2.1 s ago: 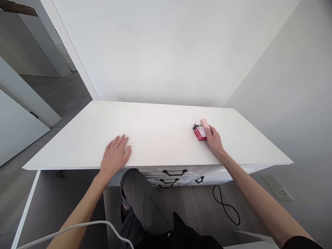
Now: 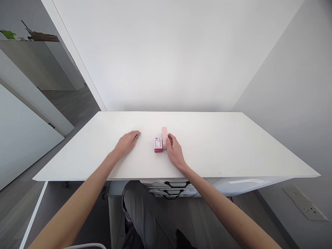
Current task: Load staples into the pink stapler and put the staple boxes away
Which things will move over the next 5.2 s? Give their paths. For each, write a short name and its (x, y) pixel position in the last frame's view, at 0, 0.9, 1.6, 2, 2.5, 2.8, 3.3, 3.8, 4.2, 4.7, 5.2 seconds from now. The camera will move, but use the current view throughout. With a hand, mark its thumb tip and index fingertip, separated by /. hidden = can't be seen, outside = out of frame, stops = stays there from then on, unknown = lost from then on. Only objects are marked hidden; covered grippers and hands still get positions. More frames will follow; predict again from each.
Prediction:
pink stapler: (164, 136) (165, 136) (165, 137) (165, 138) (165, 138) (165, 138) (165, 138) (162, 142) (160, 145) stops
black binder clips: (137, 136) (114, 133) stops
red and white staple box: (158, 142) (159, 143) (114, 145) (98, 148) (93, 155) (97, 153) (104, 150) stops
red and white staple box: (158, 149) (159, 149) (116, 146) (101, 151) (104, 149) (105, 152) (111, 146) stops
red and white staple box: (158, 151) (159, 151) (119, 146) (114, 146) (114, 146) (114, 146) (118, 141) stops
left hand: (137, 136)/(141, 134) (163, 155)/(164, 131) (124, 146)/(112, 133) (112, 150)/(95, 139) (106, 155)/(90, 144) (110, 153)/(106, 142) (118, 145)/(115, 138) (136, 151)/(138, 144) (156, 148)/(157, 147) (157, 149)/(155, 152) (160, 150)/(159, 149)
right hand: (168, 138)/(168, 133) (168, 138)/(168, 133) (167, 140)/(166, 136) (168, 140)/(166, 136) (168, 140)/(166, 137) (167, 141)/(165, 137) (163, 145)/(165, 137) (165, 148)/(165, 142) (164, 150)/(163, 144) (157, 149)/(160, 145) (159, 148)/(161, 143)

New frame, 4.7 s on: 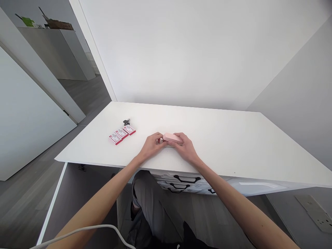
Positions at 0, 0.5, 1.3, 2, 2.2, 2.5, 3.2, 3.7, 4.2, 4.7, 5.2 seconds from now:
pink stapler: (172, 139) (172, 139) (176, 140) (173, 141) (174, 141) (172, 143) (170, 142) (167, 144) (145, 127) (141, 124) (141, 124)
small strip of staples: hidden hidden hidden hidden hidden hidden (152, 136) (135, 140) (136, 143) (139, 141) (162, 143)
left hand: (170, 140)/(167, 143) (172, 142)/(171, 141) (176, 146)/(175, 141) (174, 144)/(170, 145) (173, 143)/(170, 143) (171, 143)/(168, 143) (153, 136)/(149, 134) (134, 140)/(131, 138) (136, 142)/(133, 140) (138, 141)/(136, 139) (134, 134)/(131, 130)
right hand: (170, 141)/(171, 137) (172, 139)/(173, 136) (178, 135)/(176, 134) (176, 137)/(174, 134) (175, 137)/(174, 134) (175, 138)/(174, 135) (171, 141)/(171, 137) (165, 146)/(167, 143) (147, 131)/(147, 121) (140, 147)/(140, 141) (162, 144)/(161, 146)

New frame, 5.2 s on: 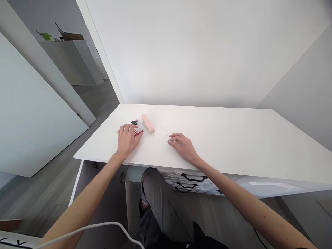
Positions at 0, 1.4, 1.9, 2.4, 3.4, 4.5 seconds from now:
red and white staple box: (137, 131) (165, 148) (171, 149) (171, 150) (172, 151) (133, 140)
small strip of staples: (169, 140) (178, 146) (181, 143) (176, 145) hidden hidden
left hand: (142, 133)/(139, 129) (171, 151)/(165, 144) (176, 154)/(172, 145) (163, 147)/(162, 142) (163, 147)/(163, 142) (136, 144)/(128, 139)
right hand: (169, 142)/(168, 144) (181, 147)/(178, 148) (182, 143)/(181, 145) (178, 146)/(173, 145) (177, 156)/(175, 149) (178, 152)/(175, 145)

